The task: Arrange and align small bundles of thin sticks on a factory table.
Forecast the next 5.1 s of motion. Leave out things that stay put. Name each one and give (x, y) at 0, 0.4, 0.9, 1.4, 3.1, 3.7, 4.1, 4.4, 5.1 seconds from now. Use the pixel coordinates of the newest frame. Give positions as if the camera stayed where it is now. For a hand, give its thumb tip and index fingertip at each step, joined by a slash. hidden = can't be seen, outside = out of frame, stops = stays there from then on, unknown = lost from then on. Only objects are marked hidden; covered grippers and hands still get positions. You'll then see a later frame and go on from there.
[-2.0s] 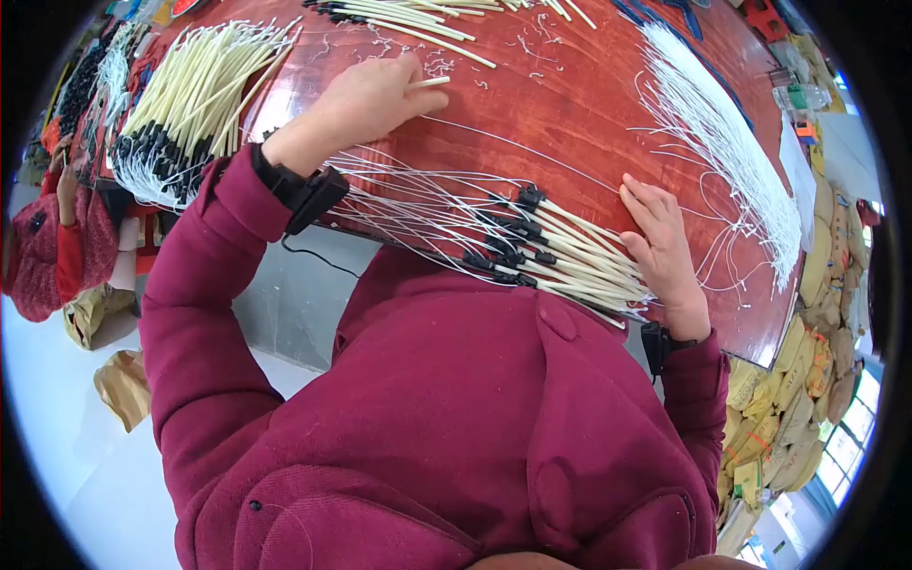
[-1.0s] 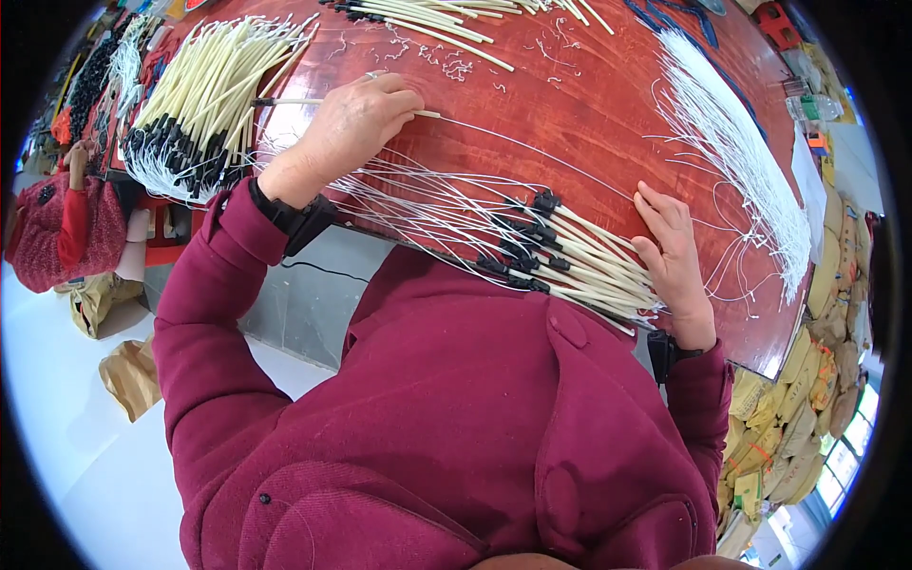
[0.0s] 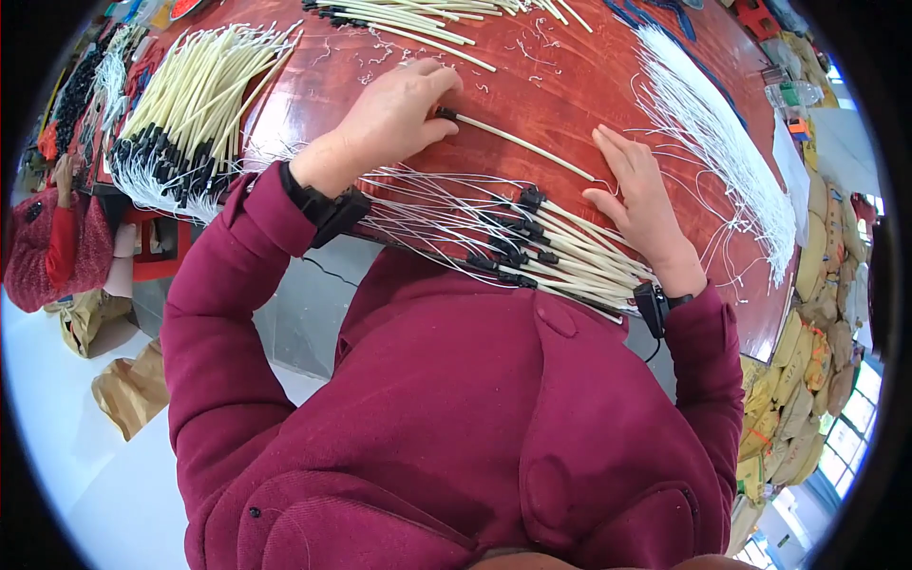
cream stick with black tip: (516, 140) (530, 143) (532, 143) (513, 139) (531, 151) (576, 165) (578, 192) (583, 200) (596, 201)
thin white string: (604, 182) (609, 176) (608, 179) (608, 181) (465, 120) (403, 120) (384, 115) stops
left hand: (452, 118)/(455, 96) (481, 126)/(480, 120) (485, 128)/(483, 120) (443, 139)/(449, 102) (423, 76)/(412, 76) (210, 114)/(200, 123) (493, 173)/(487, 140) (537, 238)/(542, 184) (543, 244)/(547, 188)
right hand: (591, 192)/(598, 133) (620, 220)/(626, 170) (586, 227)/(604, 170) (601, 204)/(619, 147) (573, 157)/(569, 147) (628, 193)/(631, 181) (628, 209)/(634, 179) (643, 222)/(649, 197) (648, 196)/(645, 176)

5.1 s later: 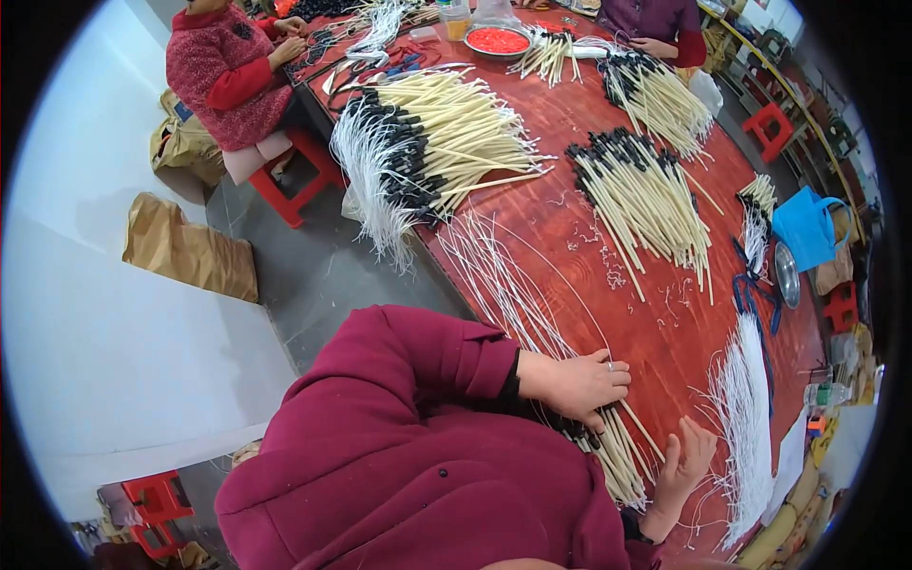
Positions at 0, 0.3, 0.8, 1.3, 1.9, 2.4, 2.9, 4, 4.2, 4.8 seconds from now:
thin white string: hidden hidden (680, 498) (666, 501) (683, 471) (677, 398) (688, 417) (654, 406) (655, 408) (654, 396)
thin white string: hidden hidden hidden hidden (696, 478) (698, 412) (686, 404) stops
thin white string: hidden hidden hidden hidden (691, 472) (691, 398) hidden (694, 409) hidden hidden
left hand: (589, 433)/(616, 398) (587, 432)/(615, 397) (577, 403)/(613, 377) (576, 403)/(614, 381) (570, 402)/(612, 382) (603, 400)/(630, 374) (663, 387)/(663, 383) (619, 357)/(623, 359) (616, 367)/(620, 366) (629, 354)/(632, 353)
right hand: (676, 438)/(683, 424) (673, 439)/(680, 424) (682, 494)/(698, 483) (654, 515)/(670, 500) (701, 493)/(703, 498) (692, 411)/(702, 406) (686, 451)/(698, 438) (662, 450)/(685, 427) (654, 453)/(679, 427) (660, 453)/(678, 429)

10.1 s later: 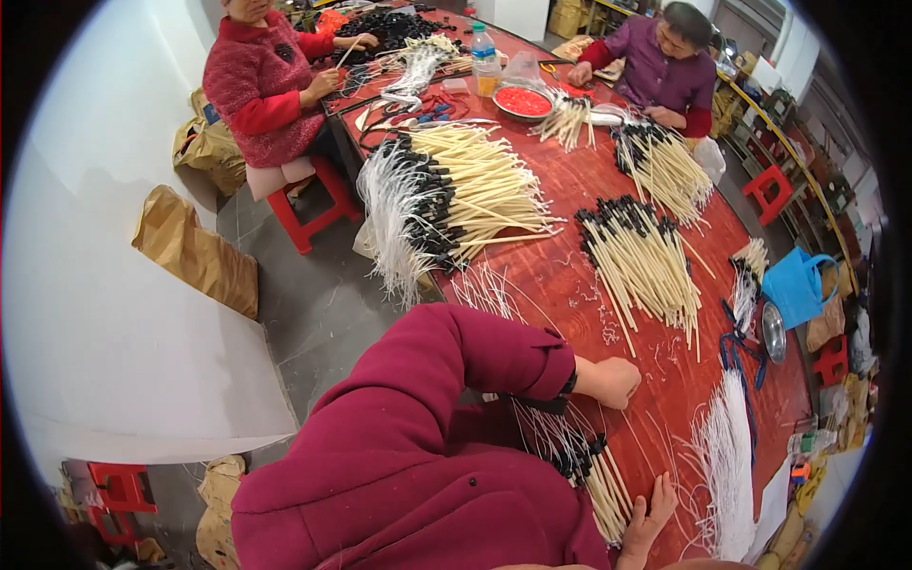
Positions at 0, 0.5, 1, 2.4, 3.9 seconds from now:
cream stick with black tip: hidden (625, 309) (625, 309) (571, 336) (625, 412)
thin white string: (640, 446) (627, 434) (623, 437) (621, 430) (594, 364)
left hand: (618, 401)/(617, 396) (607, 388)/(609, 384) (605, 369)/(612, 360) (589, 360)/(592, 357) (610, 382)/(616, 374)
right hand: (642, 496)/(661, 476) (633, 501)/(659, 478) (636, 505)/(661, 482) (636, 504)/(662, 481) (630, 447)/(641, 435)

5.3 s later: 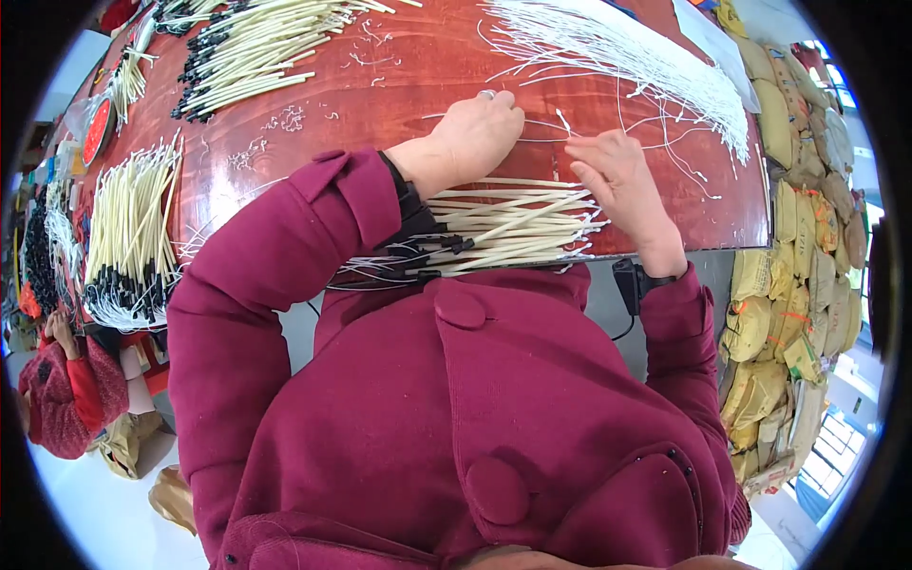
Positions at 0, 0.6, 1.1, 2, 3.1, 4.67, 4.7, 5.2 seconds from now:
cream stick with black tip: hidden (250, 96) (250, 96) (258, 85) (258, 175) (403, 148) stops
thin white string: (542, 140) (457, 126) (424, 126) (437, 130) (426, 131) hidden hidden (321, 159)
left hand: (501, 137)/(502, 125) (365, 136)/(364, 135) (355, 130)/(350, 124) (290, 74)/(296, 61) (300, 152)/(307, 142) (343, 154)/(337, 147) (345, 150)/(339, 143) (336, 164)/(340, 157)
right hand: (580, 168)/(573, 141) (539, 148)/(537, 104) (521, 167)/(521, 117) (527, 158)/(523, 121) (513, 164)/(521, 120) (466, 146)/(445, 114) (464, 142)/(444, 114) (456, 141)/(459, 134)

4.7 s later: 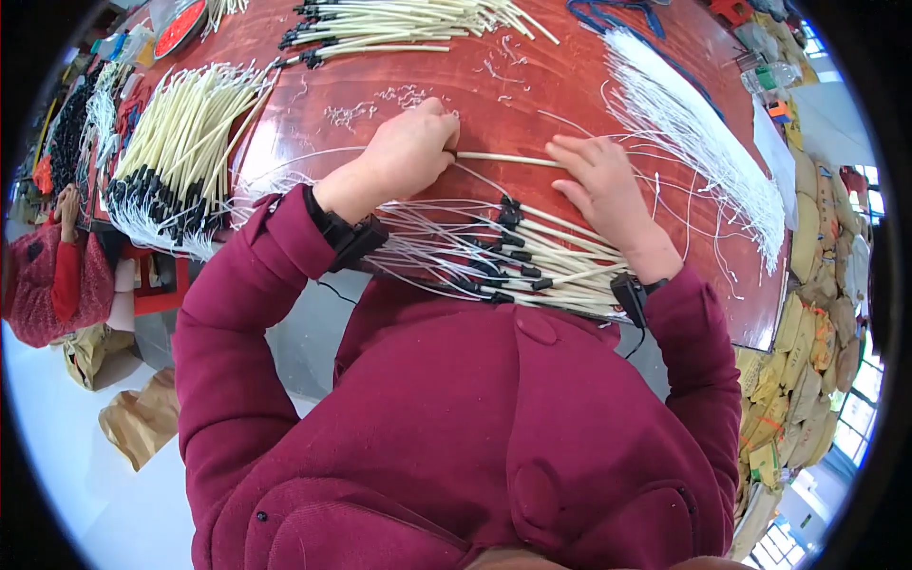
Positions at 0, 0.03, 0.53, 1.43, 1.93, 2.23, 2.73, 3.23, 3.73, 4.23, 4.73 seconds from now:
cream stick with black tip: (502, 158) (502, 155) (511, 153) (576, 225) stops
thin white string: (606, 141) (606, 141) (606, 141) (606, 141) (606, 141) (606, 141) (606, 141) (642, 192) (607, 159) (589, 159) (560, 163)
thin white string: hidden hidden (703, 225) (703, 225) (687, 246) (697, 248) (696, 246) hidden hidden hidden hidden
left hand: (451, 142)/(447, 133) (454, 139)/(450, 130) (461, 152)/(464, 147) (293, 121)/(294, 93) (581, 264)/(596, 242) (582, 238)/(594, 215) (578, 211)/(584, 194) (552, 116)/(552, 103) (518, 129)/(525, 117) (520, 130)/(524, 122) (447, 130)/(450, 121)
right hand: (564, 181)/(558, 145) (564, 177)/(557, 144) (564, 175)/(569, 170) (641, 255)/(652, 229) (683, 257)/(687, 258) (765, 240)/(767, 247) (684, 249)/(691, 272) (791, 217)/(804, 214) (645, 218)/(666, 176) (625, 227)/(647, 184) (626, 236)/(644, 186)

